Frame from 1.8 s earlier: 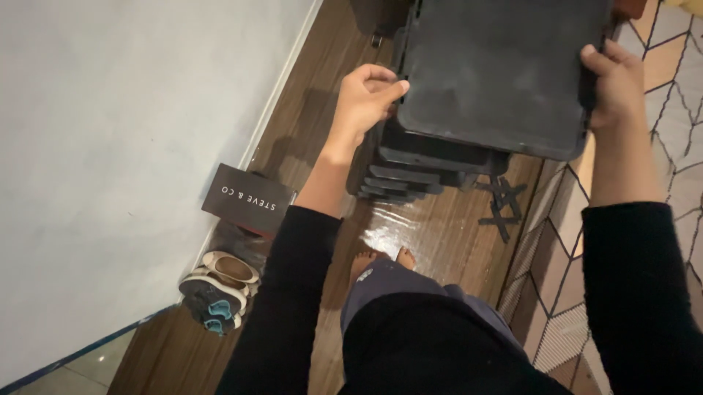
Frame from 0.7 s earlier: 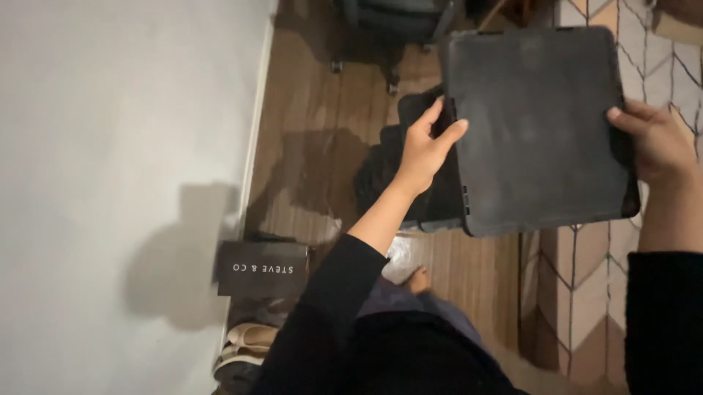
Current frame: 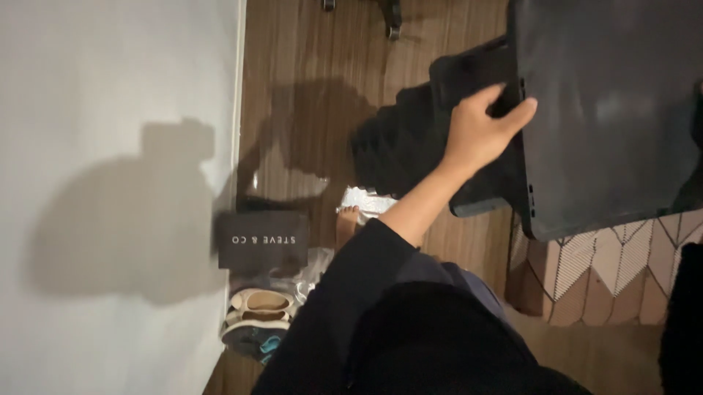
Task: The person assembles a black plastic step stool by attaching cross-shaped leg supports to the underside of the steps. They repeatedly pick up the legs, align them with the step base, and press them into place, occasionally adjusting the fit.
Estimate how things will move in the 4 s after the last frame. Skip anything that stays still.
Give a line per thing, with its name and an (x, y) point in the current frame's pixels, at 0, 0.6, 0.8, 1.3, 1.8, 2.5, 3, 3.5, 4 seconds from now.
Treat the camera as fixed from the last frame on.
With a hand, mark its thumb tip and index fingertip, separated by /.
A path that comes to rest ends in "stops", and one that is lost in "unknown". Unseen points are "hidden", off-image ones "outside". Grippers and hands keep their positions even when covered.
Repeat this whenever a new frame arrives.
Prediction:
black plastic tiered stool: (577, 126) (550, 160) (533, 176) (539, 185) (541, 186) (545, 187) (549, 156) (543, 131) (488, 138)
left hand: (535, 104)/(522, 94) (491, 84)/(502, 41) (502, 80)/(518, 56) (506, 78)/(520, 58) (510, 79)/(522, 66) (517, 47)/(532, 27) (543, 30)/(564, 15) (603, 12)/(595, 2) (601, 8)/outside
right hand: (672, 83)/(665, 66) (621, 68)/(645, 35) (538, 67)/(539, 48) (541, 62)/(540, 58) (541, 64)/(540, 61) (554, 60)/(553, 46) (600, 17)/outside (679, 23)/outside (589, 12)/outside

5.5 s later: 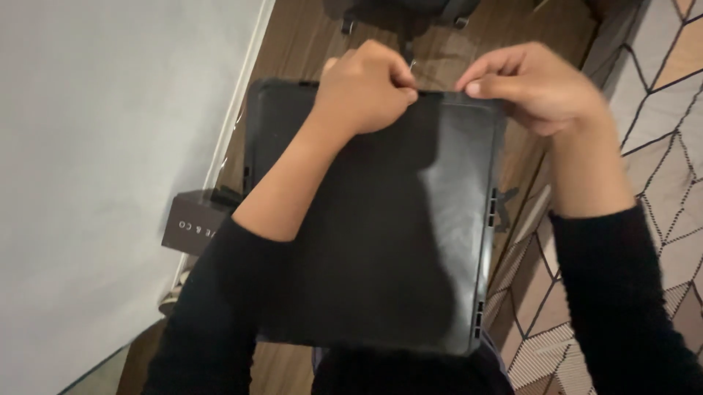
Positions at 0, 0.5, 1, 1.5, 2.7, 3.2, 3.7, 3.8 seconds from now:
black plastic tiered stool: (371, 219) (378, 209) (232, 108) (232, 108) (232, 108) (232, 108) (232, 108) (381, 154)
flat metal blade tool: hidden hidden (693, 342) (693, 342) (566, 251) (627, 213) (586, 14) (567, 20)
left hand: (411, 94)/(407, 89) (438, 76)/(447, 69) outside (494, 270)/(496, 261) (508, 247)/(506, 246) (585, 224)/(583, 219) (490, 64)/(465, 26) (474, 62)/(442, 22)
right hand: (469, 92)/(462, 86) (551, 92)/(541, 70) (699, 393)/(698, 387) (584, 334)/(583, 334) (506, 264)/(507, 253) (612, 210)/(595, 210) (549, 1)/(537, 1) (529, 3)/(518, 1)

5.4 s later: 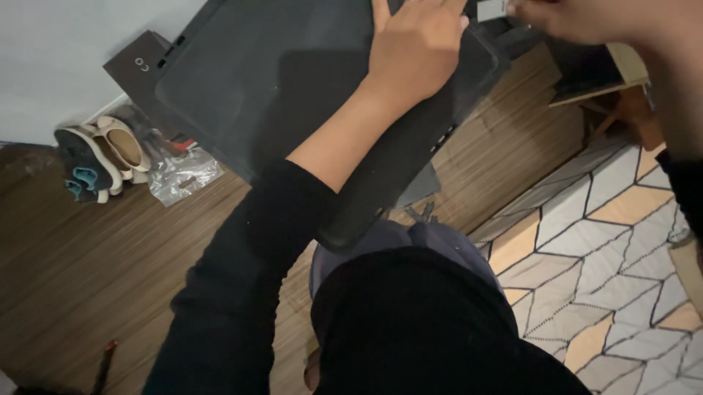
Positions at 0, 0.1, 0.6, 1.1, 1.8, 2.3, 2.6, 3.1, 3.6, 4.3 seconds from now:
black plastic tiered stool: (324, 88) (325, 85) (344, 86) (364, 96) (377, 123) (407, 117) (407, 115) (392, 118) (397, 116) (402, 113)
flat metal blade tool: hidden (519, 7) (523, 78) (539, 89) hidden hidden hidden hidden hidden hidden
left hand: (460, 18)/outside (461, 14)/outside (469, 34)/(478, 17) (478, 49)/(482, 27) (481, 50)/(478, 50) (476, 73)/(477, 50) (476, 73)/(479, 50) (484, 73)/(488, 64) (487, 74)/(490, 61) (484, 70)/(484, 53)

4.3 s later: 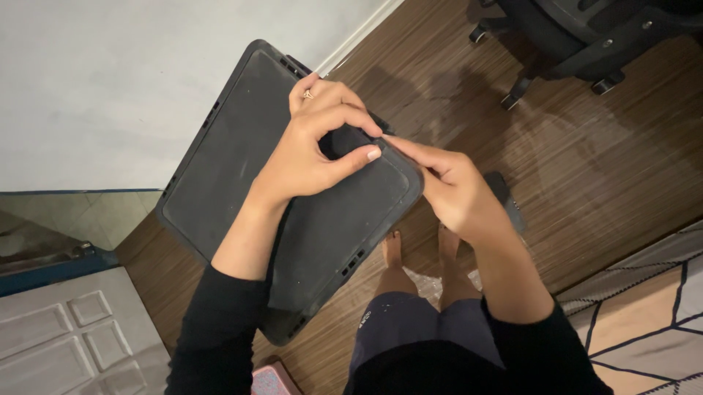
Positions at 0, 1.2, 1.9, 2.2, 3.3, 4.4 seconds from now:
black plastic tiered stool: (291, 192) (286, 195) (285, 198) (282, 196) (282, 194) (326, 191)
flat metal blade tool: hidden hidden (511, 162) (479, 161) (456, 183) (500, 190)
left hand: (373, 154)/(371, 139) (389, 148)/(395, 143) (405, 168)/(402, 152) (408, 173)/(400, 153) (392, 199)/(382, 107) (394, 122)/(405, 115)
right hand: (404, 166)/(385, 140) (446, 150)/(435, 121) (444, 153)/(437, 135) (444, 147)/(437, 144) (403, 163)/(412, 160) (479, 123)/(466, 120)

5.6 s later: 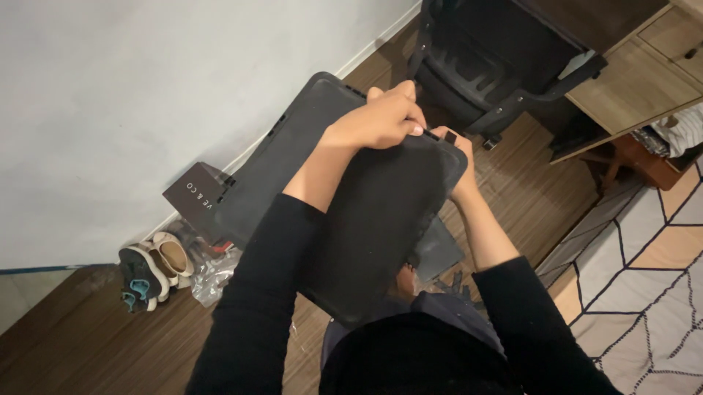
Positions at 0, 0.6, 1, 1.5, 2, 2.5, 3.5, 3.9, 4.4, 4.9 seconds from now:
black plastic tiered stool: (341, 197) (339, 199) (347, 200) (376, 204) (362, 178) (353, 163) (381, 163) (390, 168) (380, 177) (374, 179)
flat metal blade tool: (451, 145) (454, 147) (475, 163) (429, 95) hidden hidden hidden (517, 87) (478, 98) (325, 140)
left hand: (419, 131)/(422, 128) (414, 137)/(418, 129) (416, 135)/(418, 122) (373, 83)/(388, 78) (361, 84)/(379, 84) (362, 84)/(379, 80) (397, 16)/(394, 3) (357, 50)/(358, 58) (333, 114)/(328, 127) (343, 122)/(341, 127)
right hand: (426, 144)/(423, 145) (429, 146)/(428, 146) (445, 140)/(442, 128) (394, 105)/(403, 105) (382, 97)/(397, 106) (380, 83)/(394, 95) (500, 71)/(503, 89) (507, 89)/(512, 103) (471, 87)/(474, 100) (299, 131)/(309, 132)

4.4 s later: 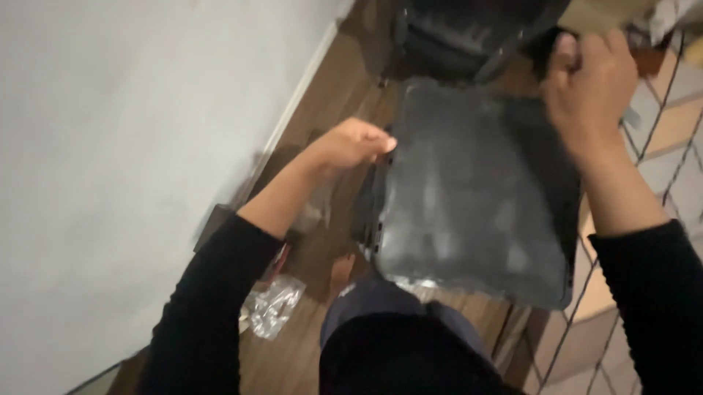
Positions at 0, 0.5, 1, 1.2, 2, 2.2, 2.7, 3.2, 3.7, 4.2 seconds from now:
black plastic tiered stool: (475, 195) (482, 206) (485, 160) (485, 160) (485, 160) (485, 160) (519, 138) (506, 147) (500, 155) (510, 147)
flat metal blade tool: (599, 82) (434, 195) (658, 344) (665, 364) outside stops
left hand: (392, 142)/(386, 155) (413, 150)/(407, 153) (570, 221)/(617, 185) (622, 280)/(673, 262) (621, 323)/(643, 329) (700, 295)/outside (621, 95)/(621, 43) (641, 97)/(636, 47) (632, 106)/(622, 58) (635, 110)/(629, 55)
right hand: (555, 62)/(559, 75) (381, 184)/(393, 181) (636, 339)/(653, 343) (575, 335)/(588, 343) (562, 317)/(586, 305) (612, 267)/(630, 246) (600, 147)/(576, 129) (581, 160)/(562, 141) (582, 166)/(557, 147) (602, 158)/(574, 142)

